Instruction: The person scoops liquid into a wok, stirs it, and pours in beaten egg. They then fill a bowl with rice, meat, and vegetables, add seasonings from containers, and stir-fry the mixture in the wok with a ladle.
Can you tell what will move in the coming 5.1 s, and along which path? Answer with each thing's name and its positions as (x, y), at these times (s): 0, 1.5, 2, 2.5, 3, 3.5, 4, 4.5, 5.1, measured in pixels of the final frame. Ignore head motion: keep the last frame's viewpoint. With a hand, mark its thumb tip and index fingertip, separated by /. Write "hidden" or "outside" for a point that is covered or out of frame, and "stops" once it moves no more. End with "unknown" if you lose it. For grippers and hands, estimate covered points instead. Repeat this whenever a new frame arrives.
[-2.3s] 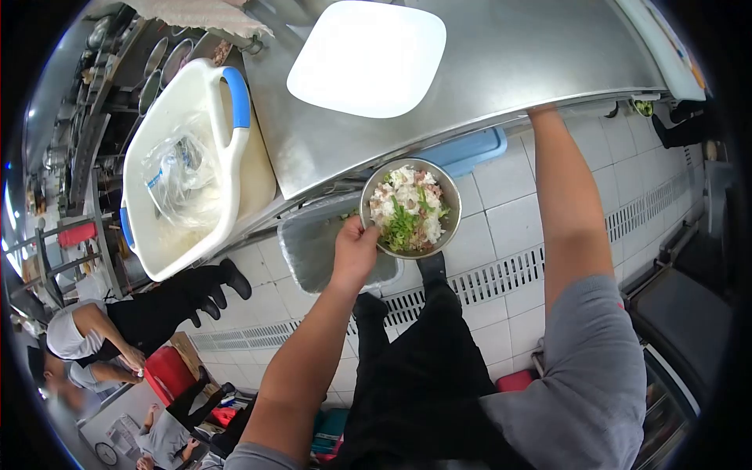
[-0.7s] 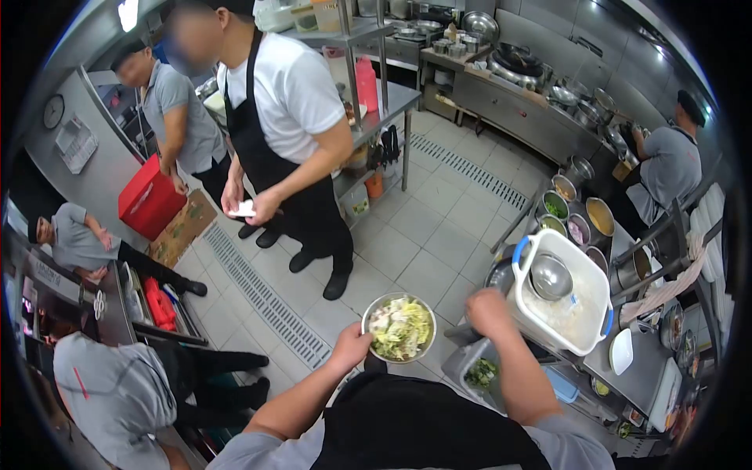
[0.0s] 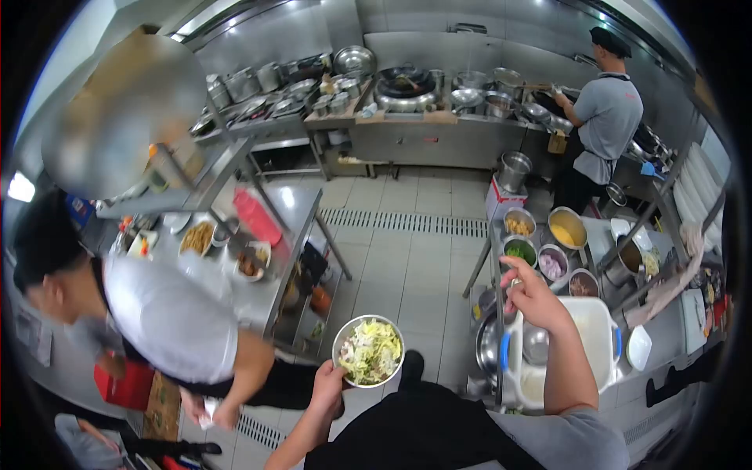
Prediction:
small steel mixing bowl: (368, 350) (341, 129) (330, 121) (305, 120) (297, 119) (297, 120) (301, 115) (306, 113) (309, 107)
handful of shredded lettuce: (372, 348) (344, 129) (331, 120) (307, 119) (298, 119) (298, 120) (302, 114) (307, 112) (310, 107)
metal seasoning spoon: hidden (330, 98) (330, 98) (325, 100) (320, 101) (322, 106) (317, 89) (324, 97) (325, 83)
left hand: (345, 365)/(347, 360) (332, 130)/(333, 129) (321, 123)/(322, 123) (296, 124)/(298, 123) (288, 122)/(289, 123) (288, 123)/(290, 123) (292, 118)/(294, 120) (296, 116)/(297, 117) (300, 110)/(301, 111)
right hand: (508, 291)/(504, 261) (422, 152)/(431, 145) (361, 114)/(360, 118) (324, 98)/(324, 99) (325, 95)/(325, 98) (327, 101)/(326, 105) (323, 84)/(321, 88) (327, 94)/(328, 98) (334, 78)/(332, 83)

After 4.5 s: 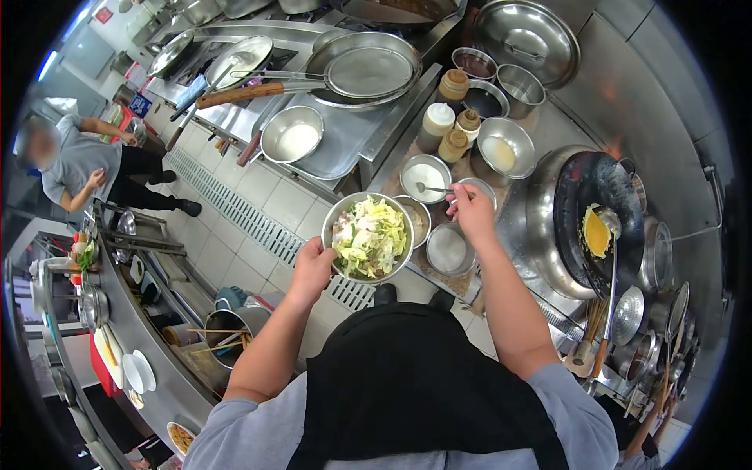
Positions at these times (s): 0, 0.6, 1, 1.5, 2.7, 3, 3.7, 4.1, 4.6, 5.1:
small steel mixing bowl: (368, 237) (384, 217) (409, 198) (396, 216) (279, 430) (272, 450) hidden hidden hidden hidden
handful of shredded lettuce: (372, 234) (387, 218) (414, 197) (400, 215) (278, 429) (272, 448) hidden hidden hidden hidden
metal seasoning spoon: (442, 190) (478, 191) (487, 210) (509, 205) (456, 98) hidden hidden hidden hidden hidden
long ladle with wooden handle: (612, 289) (612, 289) (612, 289) (612, 289) (612, 207) (609, 186) (624, 186) (633, 190) (627, 184) (616, 185)
white and blue cloth: (499, 307) (499, 307) (499, 307) (499, 307) (499, 307) (499, 307) (499, 307) (499, 307) (499, 307) (496, 202)
left hand: (333, 248)/(337, 243) (351, 226)/(355, 222) (375, 202)/(379, 199) (365, 222)/(370, 218) (291, 451)/(291, 445) (287, 457)/(287, 448) (344, 367)/(357, 362) (480, 298)/(486, 312) (518, 245)/(514, 232) (525, 214)/(514, 196)
right hand: (456, 183)/(450, 188) (515, 189)/(498, 191) (503, 206)/(497, 208) (545, 204)/(531, 205) (553, 115)/(554, 98) (604, 211)/(607, 200) (628, 214)/(628, 193) (637, 225)/(638, 201) (629, 225)/(632, 204) (621, 224)/(626, 206)

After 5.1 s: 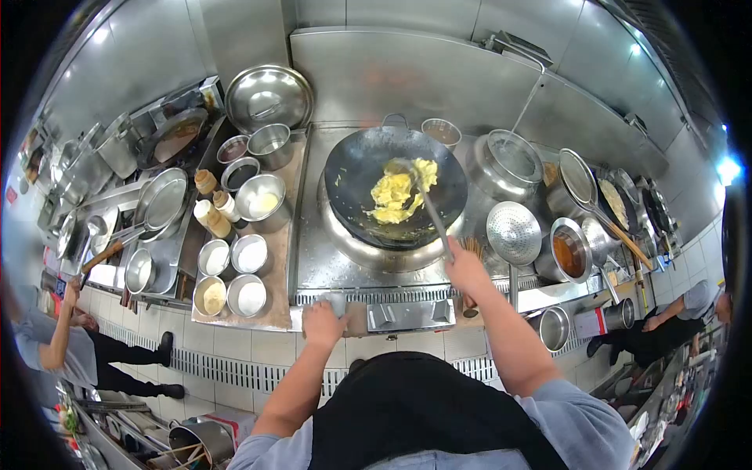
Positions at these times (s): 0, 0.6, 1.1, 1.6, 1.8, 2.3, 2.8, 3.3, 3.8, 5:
long ladle with wooden handle: (434, 216) (415, 215) (448, 238) (450, 231) (447, 202) (469, 243) (466, 205) (453, 212) (444, 214) (450, 201)
white and blue cloth: (330, 305) (313, 322) (368, 327) (389, 267) (397, 259) (412, 269) (403, 315) (398, 302) (401, 260) (353, 317)
large black wok: (396, 187) (396, 187) (396, 187) (396, 187) (394, 186) (397, 200) (391, 217) (389, 205) (394, 189) (391, 187)
left hand: (344, 312)/(327, 303) (302, 314)/(328, 304) (370, 318)/(378, 309) (372, 246)/(390, 248) (386, 233)/(396, 239) (411, 246)/(411, 248) (405, 288)/(407, 291) (401, 282)/(404, 285) (400, 236)/(404, 245) outside
right hand: (450, 259)/(450, 233) (440, 254)/(437, 229) (497, 275)/(486, 252) (498, 267)/(486, 246) (482, 241)/(479, 216) (545, 267)/(533, 244) (525, 255)/(521, 229) (508, 257)/(499, 234) (497, 259)/(488, 239) (425, 334)/(424, 332)

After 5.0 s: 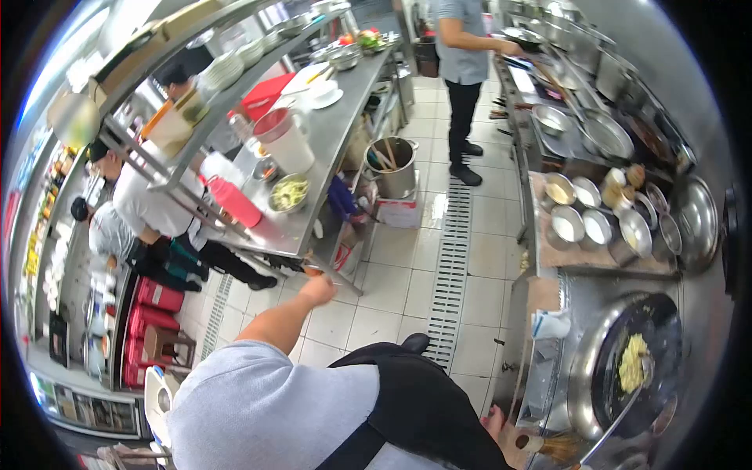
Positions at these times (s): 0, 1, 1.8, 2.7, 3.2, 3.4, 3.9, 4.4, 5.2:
small steel mixing bowl: (288, 194) (517, 253) (674, 365) hidden hidden (154, 400) hidden hidden hidden
handful of shredded lettuce: (289, 192) (520, 256) hidden hidden hidden hidden hidden hidden hidden
long ladle with wooden handle: (613, 425) (604, 425) (597, 452) hidden hidden hidden (615, 425) (619, 423) (603, 408)
white and blue cloth: (550, 324) (550, 324) (550, 324) (550, 324) (550, 324) (550, 324) (550, 324) (558, 323) (581, 324)
left hand: (335, 285)/(329, 283) (488, 245)/(490, 244) (667, 348)/(669, 347) unknown
right hand: (494, 401)/(492, 401) (572, 467)/(595, 460) outside unknown

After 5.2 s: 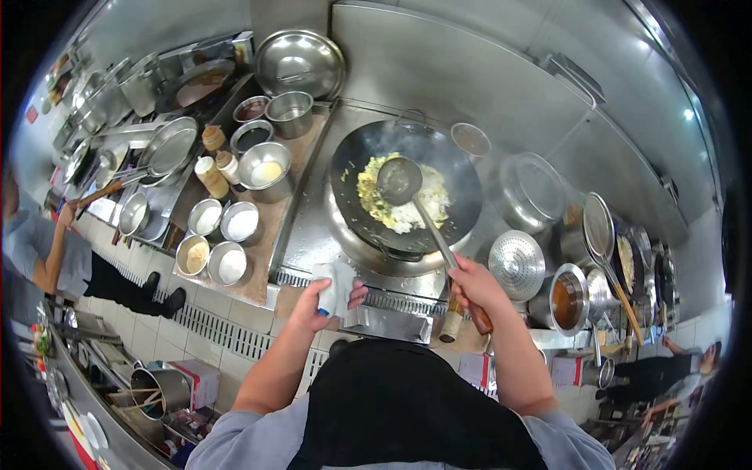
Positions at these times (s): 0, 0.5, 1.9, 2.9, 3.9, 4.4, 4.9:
long ladle with wooden handle: (437, 239) (469, 235) (480, 269) (479, 206) (463, 199) (482, 172) (462, 157)
white and blue cloth: (333, 288) (381, 278) (390, 296) (386, 258) (365, 303) (386, 266) (388, 265)
large black wok: (405, 188) (406, 188) (411, 215) (402, 190) (412, 187) (437, 182) (428, 180)
left hand: (327, 275)/(347, 270) (369, 252)/(391, 264) (395, 283)/(396, 284) (393, 238)/(394, 248) (370, 279)/(378, 287) (383, 235)/(397, 249) (391, 237)/(397, 250)
right hand: (456, 274)/(453, 253) (478, 280)/(479, 256) (524, 306)/(518, 284) (540, 192)/(522, 193) (483, 139)/(497, 158) (522, 120)/(526, 137) (500, 115)/(502, 132)

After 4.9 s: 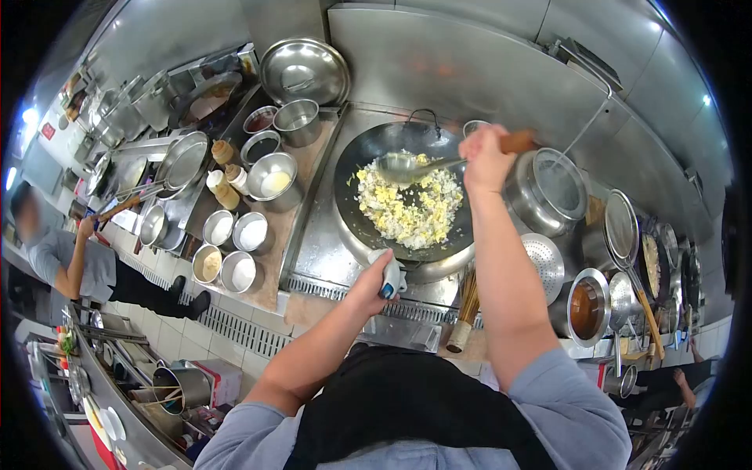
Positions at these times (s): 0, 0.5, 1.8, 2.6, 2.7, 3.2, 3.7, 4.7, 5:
long ladle with wooden handle: (452, 161) (456, 181) (462, 147) (452, 166) (456, 191) (435, 228) (434, 188) (451, 146) (448, 179)
white and blue cloth: (389, 274) (389, 274) (389, 273) (369, 341) (372, 342) (380, 290) (375, 293) (368, 326) (391, 272)
large black wok: (407, 192) (409, 193) (410, 190) (397, 245) (395, 257) (389, 250) (384, 237) (391, 238) (389, 206)
left hand: (389, 246)/(397, 259) (389, 247)/(397, 261) (390, 248)/(395, 260) (382, 320)/(382, 318) (381, 317)/(382, 316) (382, 277)/(385, 282) (381, 280)/(383, 282) (381, 305)/(381, 305) (400, 250)/(401, 261)
right hand: (492, 111)/(496, 130) (469, 113)/(486, 138) (503, 102)/(506, 118) (495, 80)/(498, 102) (502, 86)/(512, 117) (460, 142)/(475, 170) (451, 99)/(461, 119) (483, 48)/(492, 70) (478, 94)/(485, 114)

